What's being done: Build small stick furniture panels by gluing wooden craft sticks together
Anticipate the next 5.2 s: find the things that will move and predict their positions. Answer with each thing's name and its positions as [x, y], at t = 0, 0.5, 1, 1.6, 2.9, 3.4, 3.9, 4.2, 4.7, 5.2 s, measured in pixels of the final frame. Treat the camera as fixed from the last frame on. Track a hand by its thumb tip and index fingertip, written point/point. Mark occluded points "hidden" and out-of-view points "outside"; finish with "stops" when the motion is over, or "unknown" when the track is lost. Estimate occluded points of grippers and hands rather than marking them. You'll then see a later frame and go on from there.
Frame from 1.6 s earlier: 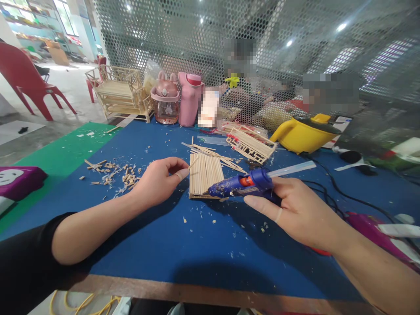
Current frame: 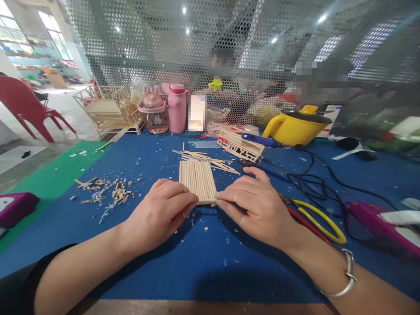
wooden stick panel: [198, 181] [198, 181] [198, 181] [198, 181] [198, 181] [198, 181] [198, 181] [198, 181] [192, 188] [192, 186]
short wooden craft stick: [204, 202] [199, 201] [198, 201] [196, 201] [197, 201] [206, 200] [209, 202] [207, 202] [189, 205] [189, 205]
left hand: [192, 204]/[198, 203] [172, 185]/[178, 182] [171, 192]/[175, 188] [177, 207]/[185, 191] [179, 200]/[189, 190] [196, 205]/[208, 194] [194, 206]/[211, 194] [194, 202]/[208, 192] [182, 201]/[185, 178] [175, 205]/[165, 183]
right hand: [221, 202]/[217, 203] [221, 199]/[220, 202] [218, 198]/[217, 200] [214, 199]/[214, 201] [215, 201]/[210, 201] [217, 202]/[210, 202] [225, 199]/[218, 197] [218, 202]/[214, 203] [223, 203]/[214, 191] [209, 213]/[206, 194]

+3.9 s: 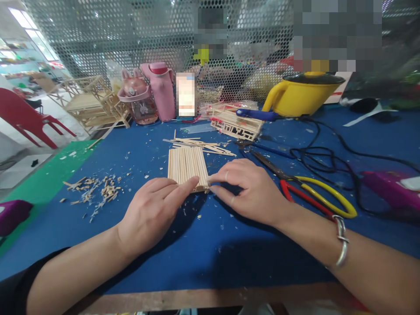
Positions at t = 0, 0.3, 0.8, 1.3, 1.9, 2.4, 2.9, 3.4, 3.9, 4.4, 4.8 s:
wooden stick panel: [188, 167] [188, 167] [181, 175] [182, 174] [182, 174] [181, 173] [180, 173] [181, 175] [182, 173] [197, 182] [198, 184]
short wooden craft stick: [199, 188] [197, 189] [177, 194] [180, 194] [180, 194] [179, 193] [178, 193] [180, 195] [180, 193] [168, 185] [170, 178]
left hand: [181, 195]/[199, 179] [182, 190]/[195, 179] [168, 191]/[168, 166] [162, 196]/[151, 174] [158, 193]/[162, 190] [160, 193]/[163, 190] [159, 194]/[162, 191] [161, 200]/[153, 179] [157, 194]/[162, 169] [166, 168]/[168, 144] [163, 160]/[167, 153]
right hand: [216, 183]/[208, 182] [209, 188]/[205, 190] [214, 188]/[204, 176] [201, 199]/[196, 181] [201, 197]/[197, 190] [200, 198]/[195, 196] [201, 201]/[198, 200] [219, 177]/[211, 168] [214, 156]/[196, 143] [228, 200]/[217, 166] [225, 163]/[222, 139]

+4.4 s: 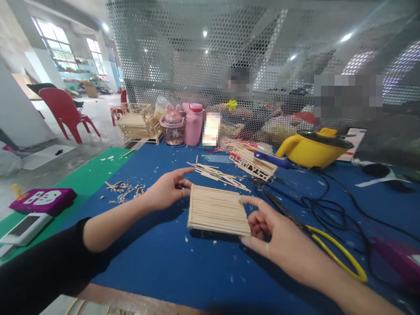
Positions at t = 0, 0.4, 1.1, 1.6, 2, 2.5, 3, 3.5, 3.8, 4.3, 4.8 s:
left hand: [193, 192]/[196, 171] [192, 184]/[193, 177] [189, 177]/[193, 170] [187, 176]/[190, 169] [187, 231]/[198, 180] [193, 224]/[199, 182] [189, 225]/[195, 173] [191, 223]/[197, 174] [187, 235]/[197, 179] [195, 236]/[202, 180] [191, 225]/[196, 179]
right hand: [243, 233]/[236, 200] [244, 200]/[243, 178] [241, 207]/[238, 191] [235, 223]/[239, 189] [233, 238]/[233, 194] [233, 233]/[233, 193] [233, 233]/[233, 195] [233, 235]/[231, 194] [248, 192]/[246, 202] [226, 174]/[226, 178] [238, 181]/[237, 184]

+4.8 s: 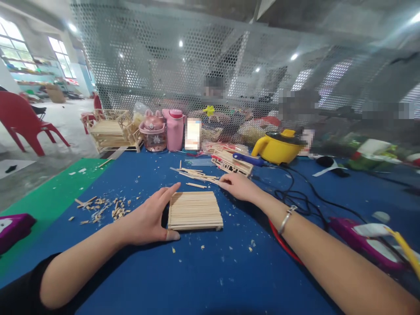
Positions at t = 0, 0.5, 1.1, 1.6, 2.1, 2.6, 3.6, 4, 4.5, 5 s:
long wooden craft stick: [211, 181] [201, 176] [198, 186] [193, 197] [192, 197] [193, 197] [194, 197] [203, 199] [198, 198] [199, 198]
left hand: [178, 234]/[180, 184] [180, 238]/[179, 185] [174, 242]/[176, 183] [177, 244]/[173, 179] [177, 243]/[172, 179] [178, 243]/[173, 179] [183, 240]/[186, 186] [183, 239]/[185, 187] [171, 192]/[167, 175] [178, 192]/[173, 177]
right hand: [221, 182]/[220, 185] [206, 179]/[207, 176] [212, 190]/[206, 193] [206, 195]/[199, 199] [206, 196]/[198, 198] [206, 196]/[198, 199] [206, 197]/[197, 199] [222, 196]/[214, 194] [222, 199]/[214, 199] [222, 199]/[214, 199]

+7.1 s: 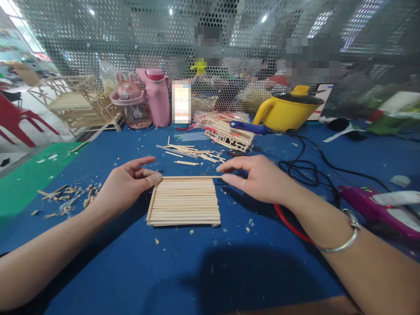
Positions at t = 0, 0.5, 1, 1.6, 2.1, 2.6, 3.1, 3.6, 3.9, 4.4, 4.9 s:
long wooden craft stick: [191, 177] [188, 177] [188, 169] [201, 182] [195, 166] [190, 153] [239, 130] hidden hidden [271, 165] [207, 129]
blue-handled cutting pliers: [242, 157] [242, 157] [242, 157] [242, 157] [242, 157] [239, 147] [246, 122] [264, 135] [300, 134] [262, 157] [237, 162]
left hand: [166, 174]/[157, 159] [166, 173]/[156, 159] [165, 168]/[159, 147] [200, 187]/[195, 201] [178, 174]/[183, 182] [168, 167]/[179, 181] [224, 149]/[227, 172] unknown
right hand: [227, 174]/[218, 172] [218, 176]/[210, 179] [216, 170]/[212, 173] [211, 190]/[203, 186] [264, 152]/[259, 152] [266, 138]/[259, 136] [264, 133]/[256, 131] [263, 178]/[219, 168] [300, 169]/[229, 161] [253, 198]/[214, 164] [256, 186]/[225, 147]

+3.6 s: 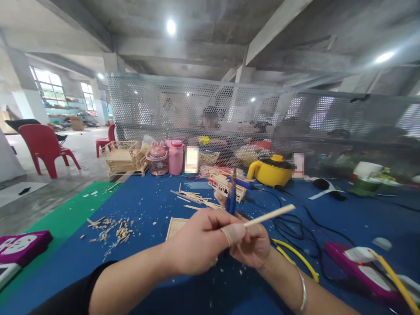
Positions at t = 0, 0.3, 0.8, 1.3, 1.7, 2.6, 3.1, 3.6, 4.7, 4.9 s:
long wooden craft stick: [261, 219] [275, 235] [233, 211] [207, 188] [210, 195] [202, 202] [178, 190] [201, 217] [192, 218] [192, 217]
blue-handled cutting pliers: [232, 197] [242, 199] [229, 207] [226, 210] [221, 215] [225, 215] [229, 216] [229, 209] stops
left hand: [250, 226]/[247, 250] [257, 238]/[256, 265] [228, 218]/[225, 235] [204, 197]/[206, 207] [204, 202]/[203, 219] [200, 199]/[195, 215] [176, 193]/[181, 190] [188, 217]/[203, 206] [178, 211]/[177, 216] [179, 212]/[177, 216]
right hand: [233, 219]/[213, 212] [245, 215]/[218, 208] [228, 229]/[210, 209] [240, 229]/[219, 199] [234, 233]/[213, 204] [239, 237]/[219, 224] [246, 228]/[231, 203] [222, 217]/[220, 203] [210, 219]/[205, 221] [210, 219]/[205, 220]

